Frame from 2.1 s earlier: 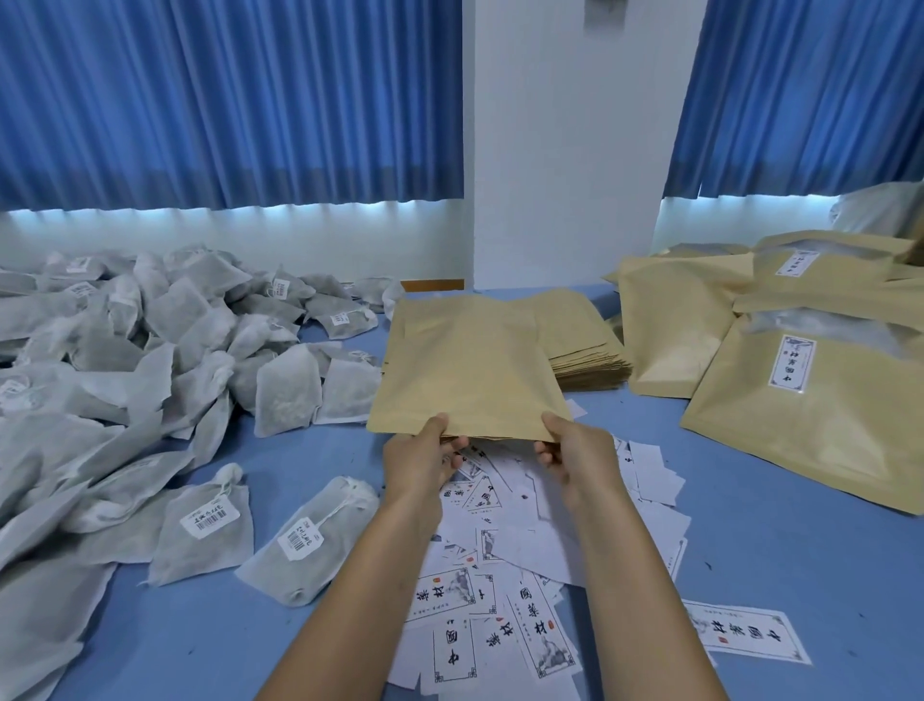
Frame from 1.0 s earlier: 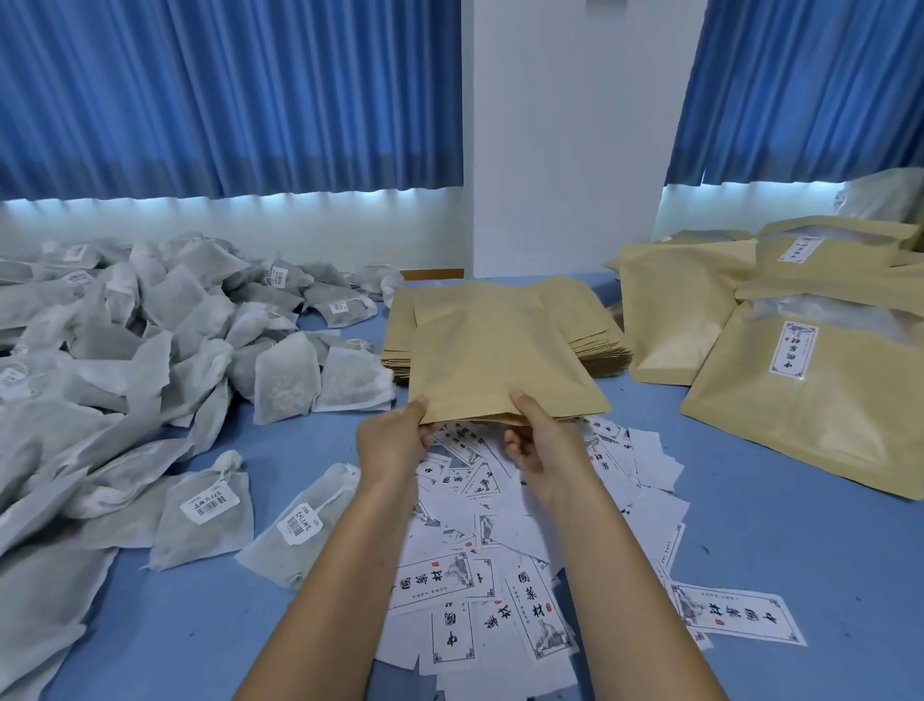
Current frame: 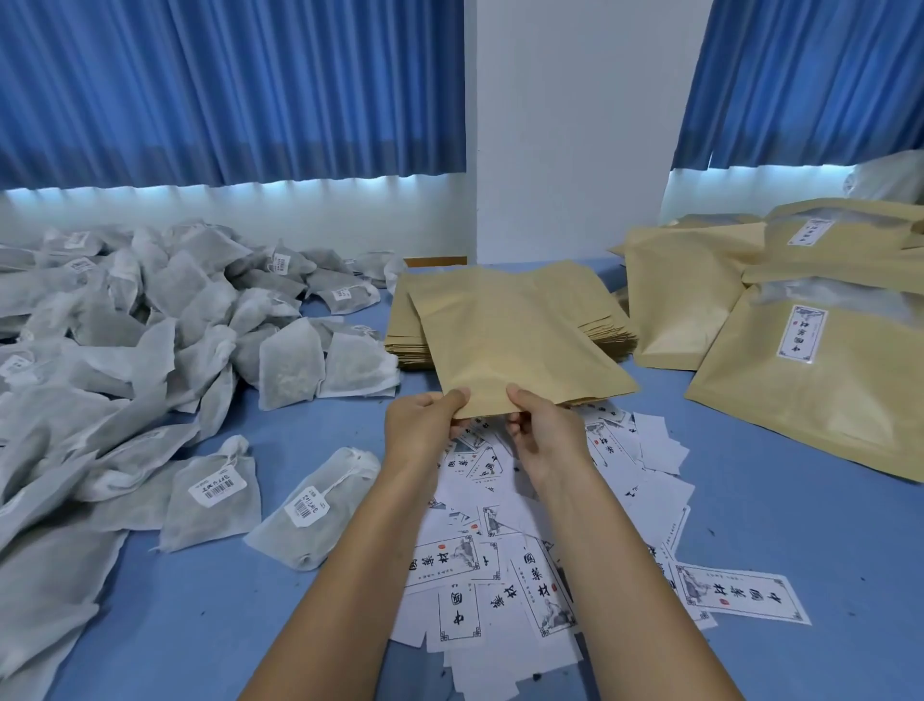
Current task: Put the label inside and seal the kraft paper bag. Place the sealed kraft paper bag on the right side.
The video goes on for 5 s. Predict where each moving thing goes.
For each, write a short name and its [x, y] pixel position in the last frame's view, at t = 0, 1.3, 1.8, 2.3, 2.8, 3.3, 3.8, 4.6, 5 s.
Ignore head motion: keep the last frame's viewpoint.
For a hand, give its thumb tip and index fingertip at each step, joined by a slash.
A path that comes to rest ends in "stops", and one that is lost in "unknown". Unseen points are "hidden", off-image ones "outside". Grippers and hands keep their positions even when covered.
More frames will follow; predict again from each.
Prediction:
kraft paper bag: [508, 344] [469, 349] [462, 350] [455, 350] [450, 349] [487, 337] outside outside outside
left hand: [464, 390]/[468, 401] [463, 395]/[446, 392] [475, 397]/[464, 398] [468, 393]/[455, 394] [452, 386]/[440, 390] [412, 392]/[425, 374] [821, 401]/[835, 376] outside [860, 377]/[865, 370]
right hand: [500, 394]/[510, 395] [481, 396]/[490, 390] [486, 401]/[492, 397] [489, 399]/[504, 394] [495, 394]/[503, 400] [553, 385]/[535, 409] outside outside [845, 393]/[836, 371]

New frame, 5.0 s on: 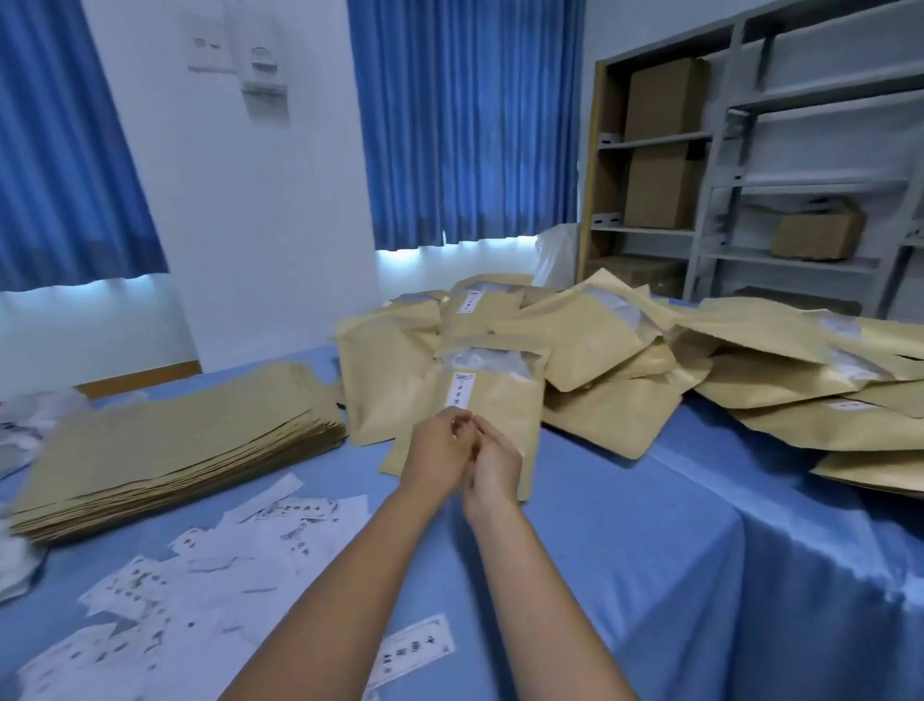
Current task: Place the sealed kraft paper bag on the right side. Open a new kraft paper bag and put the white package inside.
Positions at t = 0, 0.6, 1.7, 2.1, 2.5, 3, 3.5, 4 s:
kraft paper bag with clear window: [173, 434] [41, 462] outside outside [36, 508] outside outside [111, 474]
left hand: [467, 422]/[474, 414] [118, 556]/[136, 530] [143, 571]/[148, 538] [122, 548]/[132, 548] [134, 542]/[144, 537] [59, 550]/[53, 526] outside/[36, 495] [29, 590]/outside
right hand: [465, 436]/[459, 420] [263, 449]/[257, 474] [147, 540]/[143, 516] [140, 528]/[123, 537] [164, 540]/[138, 543] [163, 558]/[126, 566] [224, 523]/[192, 487] [219, 523]/[208, 496]

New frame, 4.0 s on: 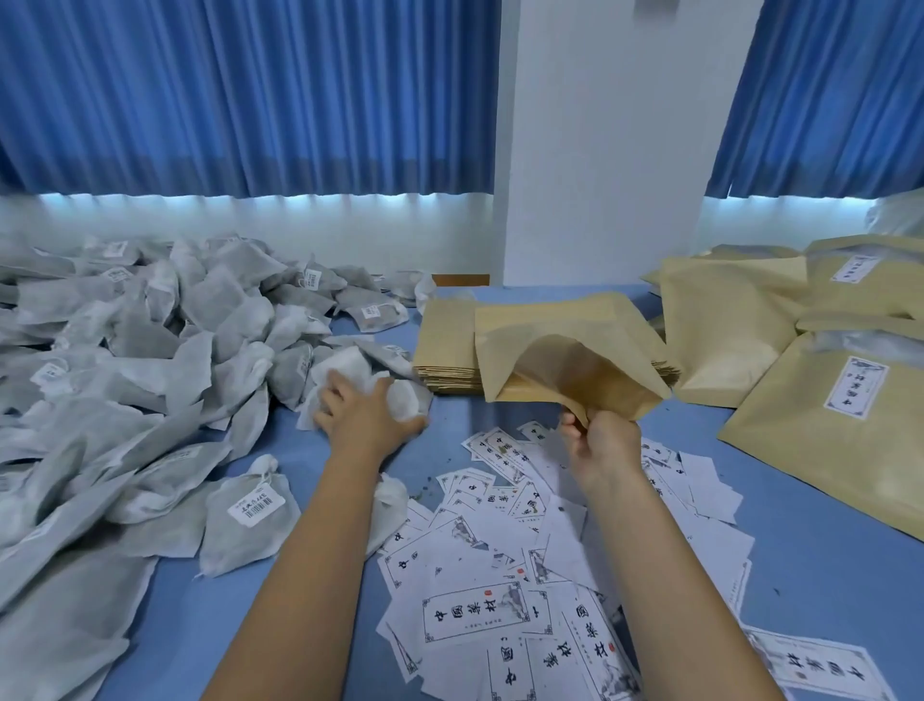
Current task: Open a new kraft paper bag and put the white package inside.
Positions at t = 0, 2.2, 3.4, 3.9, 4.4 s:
kraft paper bag with clear window: [560, 354] [494, 355] [545, 374] [542, 349] [524, 353]
bunch of white sachets with barcode tags: [260, 517] [260, 517] [405, 433] [540, 413] hidden
left hand: [430, 419]/[388, 377] [526, 407]/[529, 404] [417, 450]/[395, 395] [536, 382]/[518, 368] [565, 431]/[566, 414]
right hand: [584, 428]/[578, 400] [528, 439]/[512, 409] [555, 420]/[548, 415] [543, 426]/[530, 409] [551, 436]/[552, 424]

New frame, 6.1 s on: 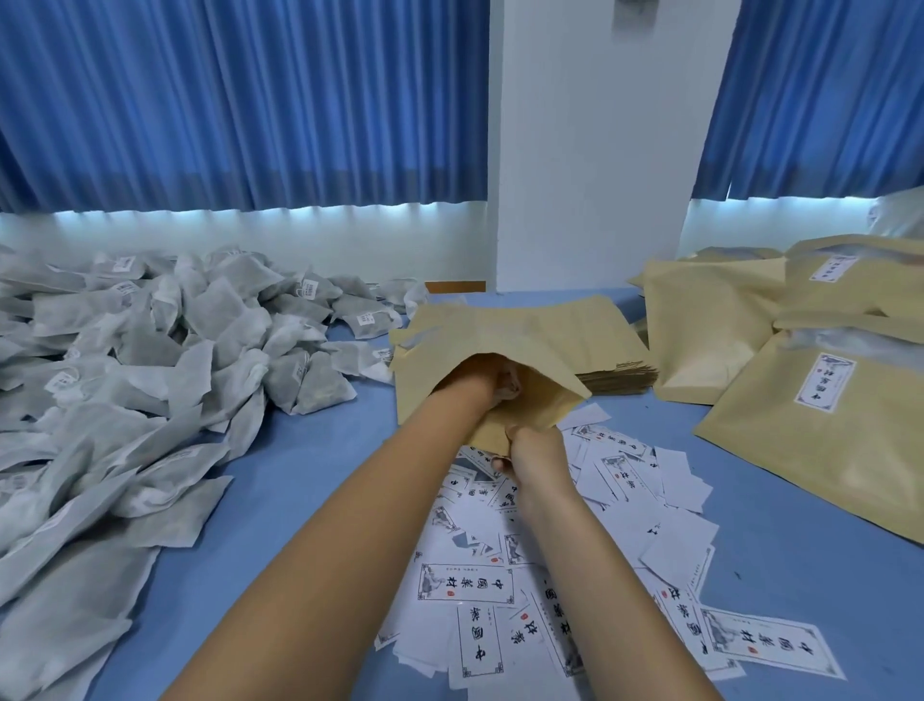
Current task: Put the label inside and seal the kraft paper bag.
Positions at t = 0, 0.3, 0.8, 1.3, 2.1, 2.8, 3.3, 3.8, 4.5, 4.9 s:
kraft paper bag with clear window: [479, 354] [480, 351] [468, 370] [457, 381] [471, 377] [488, 377] [486, 378] [489, 382] [495, 379] [488, 382]
left hand: [502, 364]/[521, 376] [505, 378]/[520, 371] [509, 452]/[515, 455] [452, 413]/[449, 414] [443, 412]/[446, 418] [432, 423]/[435, 428] [457, 422]/[455, 438] [465, 429]/[469, 441] [454, 415]/[467, 452] [431, 416]/[441, 451]
right hand: [515, 436]/[510, 423] [513, 439]/[505, 422] [521, 397]/[504, 414] [519, 404]/[513, 421] [545, 408]/[549, 416] [526, 420]/[534, 424] [504, 417]/[511, 421] [474, 427]/[479, 431] [530, 403]/[537, 402] [563, 405]/[560, 411]

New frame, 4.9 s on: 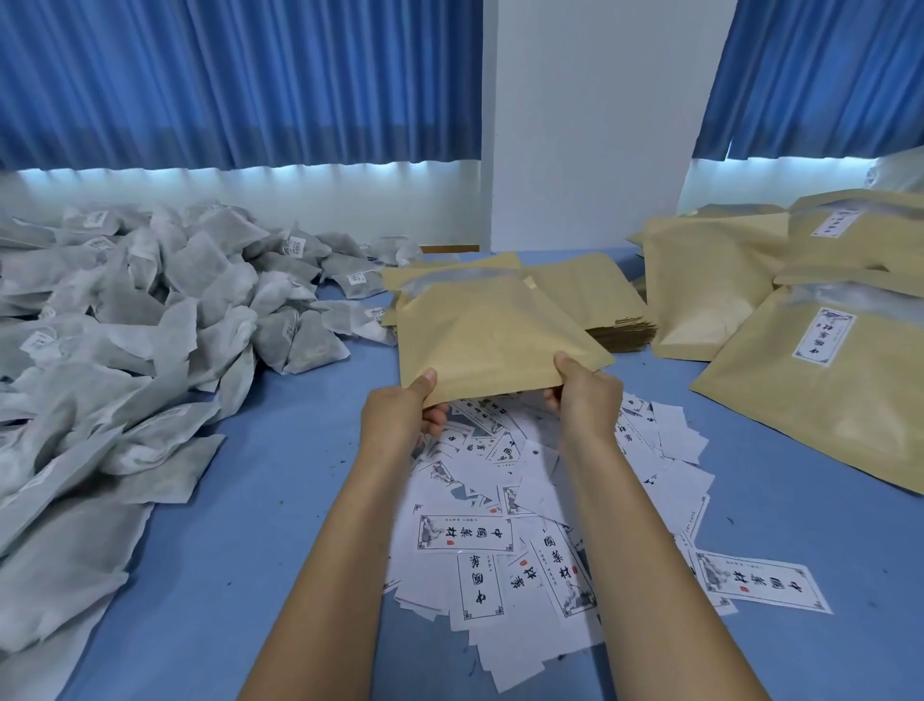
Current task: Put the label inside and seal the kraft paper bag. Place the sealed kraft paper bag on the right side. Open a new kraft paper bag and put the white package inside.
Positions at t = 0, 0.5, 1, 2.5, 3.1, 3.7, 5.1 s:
kraft paper bag with clear window: [488, 332] [531, 318] outside [881, 223] stops
kraft paper bag with white label: [582, 289] [582, 289] [582, 289] [533, 299] [466, 313] [459, 302] [445, 308]
left hand: [428, 372]/[439, 407] [466, 357]/[457, 341] [841, 392]/[816, 375] [440, 359]/[455, 345] [458, 399]/[462, 375] [460, 391]/[468, 379] [455, 390]/[464, 386]
right hand: [562, 361]/[559, 366] [632, 388]/[594, 367] outside [553, 331]/[546, 332] [489, 367]/[475, 360] [464, 379]/[466, 358] [458, 396]/[468, 363]

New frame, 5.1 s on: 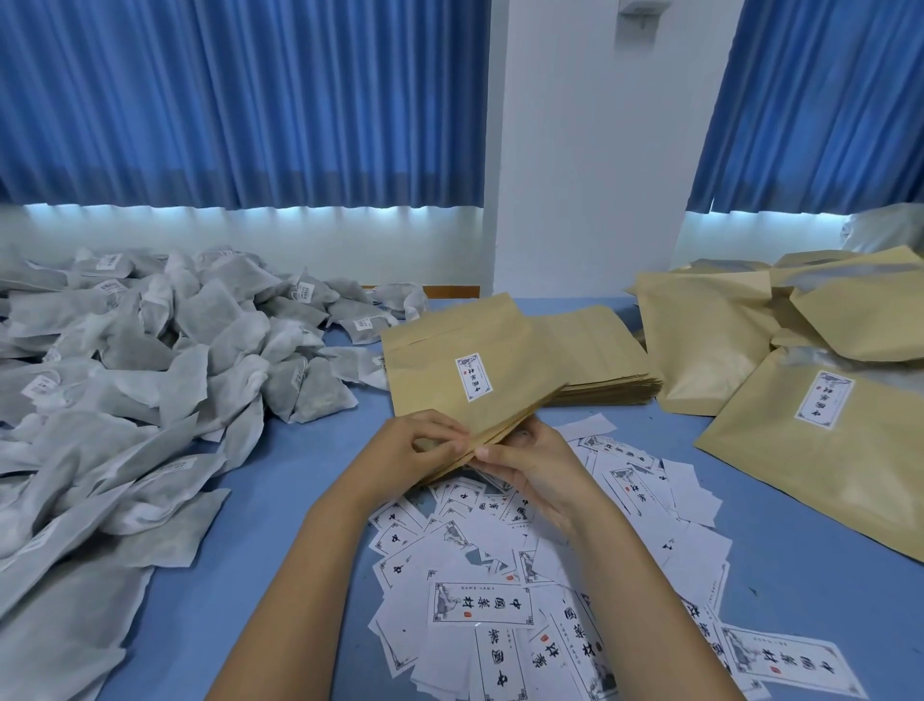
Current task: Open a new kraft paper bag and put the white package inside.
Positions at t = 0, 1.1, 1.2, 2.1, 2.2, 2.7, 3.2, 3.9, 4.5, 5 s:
kraft paper bag with white label: [474, 376] [479, 376] [473, 354] [458, 344] [458, 346] [486, 344] [512, 354] [530, 367] [542, 363] [543, 356]
handful of white sachets: hidden hidden hidden hidden hidden [305, 320] [339, 373] [356, 377] [397, 402] [523, 423]
left hand: [469, 447]/[477, 443] [462, 438]/[506, 399] [449, 431]/[497, 389] [176, 434]/[159, 433] [211, 422]/[205, 417] [296, 318]/[285, 295] [356, 383]/[352, 388] [374, 401]/[363, 368] [410, 426]/[396, 391] [511, 462]/[513, 416]
right hand: [473, 454]/[482, 419] [495, 428]/[489, 426] [521, 441]/[506, 427] [493, 430]/[484, 408] [493, 431]/[483, 410] [506, 409]/[501, 400] [516, 411]/[509, 400] [531, 421]/[516, 417] [545, 412]/[531, 404] [523, 421]/[520, 420]

